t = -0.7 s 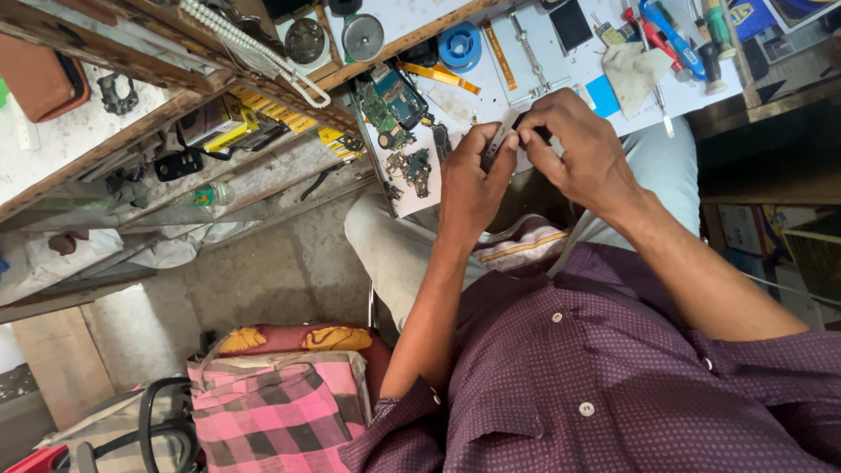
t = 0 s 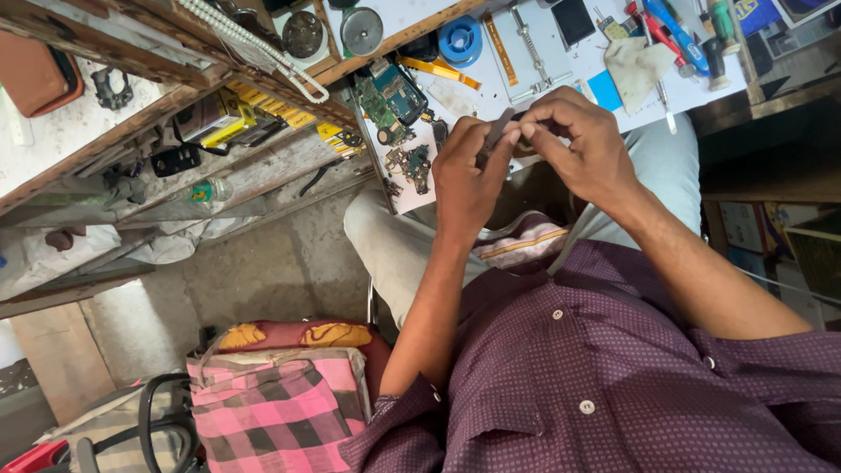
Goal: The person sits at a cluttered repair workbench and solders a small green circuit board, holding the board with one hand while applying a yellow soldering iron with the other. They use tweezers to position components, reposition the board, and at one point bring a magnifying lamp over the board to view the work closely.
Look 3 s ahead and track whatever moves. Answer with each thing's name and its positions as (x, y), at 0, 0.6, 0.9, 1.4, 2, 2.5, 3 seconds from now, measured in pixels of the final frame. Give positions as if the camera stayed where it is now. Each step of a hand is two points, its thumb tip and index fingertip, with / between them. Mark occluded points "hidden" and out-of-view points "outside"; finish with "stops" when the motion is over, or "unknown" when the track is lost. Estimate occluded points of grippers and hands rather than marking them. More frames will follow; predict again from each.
metal tweezers: (495, 135) (491, 131) (486, 135) (445, 134) (472, 138) (464, 149) (474, 145)
black phone part with round speaker: (523, 127) (521, 125) (520, 128) (528, 120) (527, 121) (506, 130) (505, 127)
left hand: (513, 136)/(508, 123) (512, 137)/(506, 122) (503, 141)/(496, 130) (474, 143)/(460, 134) (500, 161)/(463, 146) (493, 164)/(456, 151) (500, 163)/(465, 151)
right hand: (529, 129)/(525, 124) (529, 126)/(523, 122) (529, 130)/(525, 122) (539, 121)/(538, 98) (542, 121)/(541, 103) (519, 127)/(514, 112) (519, 125)/(513, 109)

